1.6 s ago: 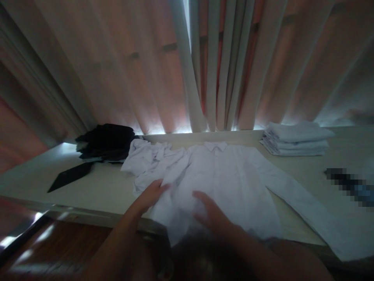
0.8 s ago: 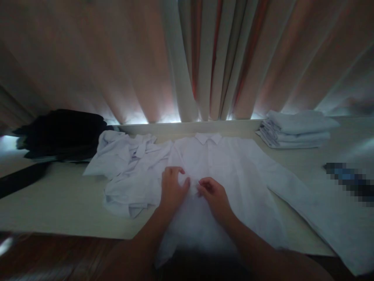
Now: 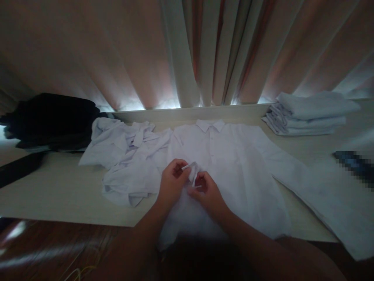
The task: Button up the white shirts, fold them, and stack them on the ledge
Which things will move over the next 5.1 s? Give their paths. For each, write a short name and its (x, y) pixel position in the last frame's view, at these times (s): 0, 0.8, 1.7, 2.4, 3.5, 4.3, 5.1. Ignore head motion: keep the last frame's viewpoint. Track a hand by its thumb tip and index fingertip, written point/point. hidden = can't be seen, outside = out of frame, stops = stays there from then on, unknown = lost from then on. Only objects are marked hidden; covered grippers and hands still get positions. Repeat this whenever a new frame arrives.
left hand: (191, 168)/(188, 168) (196, 176)/(201, 172) (187, 171)/(189, 169) (193, 174)/(195, 171) (197, 179)/(196, 180) (193, 179)/(198, 183) (199, 180)/(200, 179)
right hand: (187, 187)/(195, 181) (203, 176)/(204, 177) (202, 174)/(201, 175) (203, 175)/(201, 173) (202, 180)/(200, 176) stops

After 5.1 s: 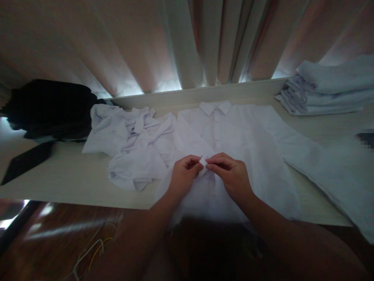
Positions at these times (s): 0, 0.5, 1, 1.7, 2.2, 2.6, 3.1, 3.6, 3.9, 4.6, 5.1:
left hand: (203, 166)/(204, 164) (202, 164)/(205, 168) (203, 163)/(205, 166) (205, 164)/(205, 167) (205, 164)/(205, 169) (206, 166)/(206, 169) (205, 165)/(206, 170) (205, 165)/(206, 166) (205, 165)/(206, 165) (201, 168)/(203, 164) (186, 164)/(189, 164)

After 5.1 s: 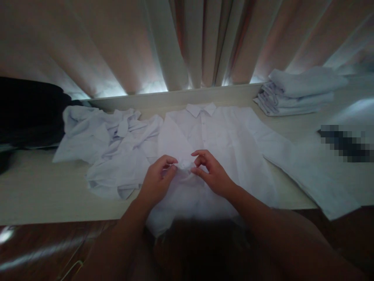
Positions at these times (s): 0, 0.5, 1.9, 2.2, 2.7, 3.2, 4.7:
white long-sleeved shirt: (206, 159) (212, 160) (202, 165) (210, 170) (202, 163) stops
right hand: (192, 169)/(191, 159) (195, 172)/(189, 170) (357, 227)/(329, 203) (349, 177)/(332, 174) (194, 172)/(193, 159) (197, 166)/(192, 158) (198, 164)/(198, 165)

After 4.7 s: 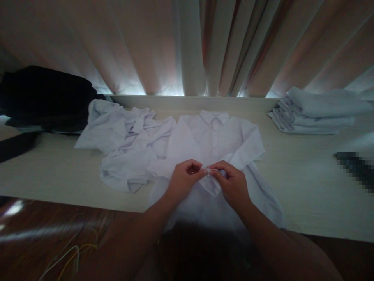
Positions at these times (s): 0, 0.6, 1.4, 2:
left hand: (209, 171)/(204, 173) (207, 171)/(207, 171) (209, 175)/(212, 173) (207, 170)/(208, 173)

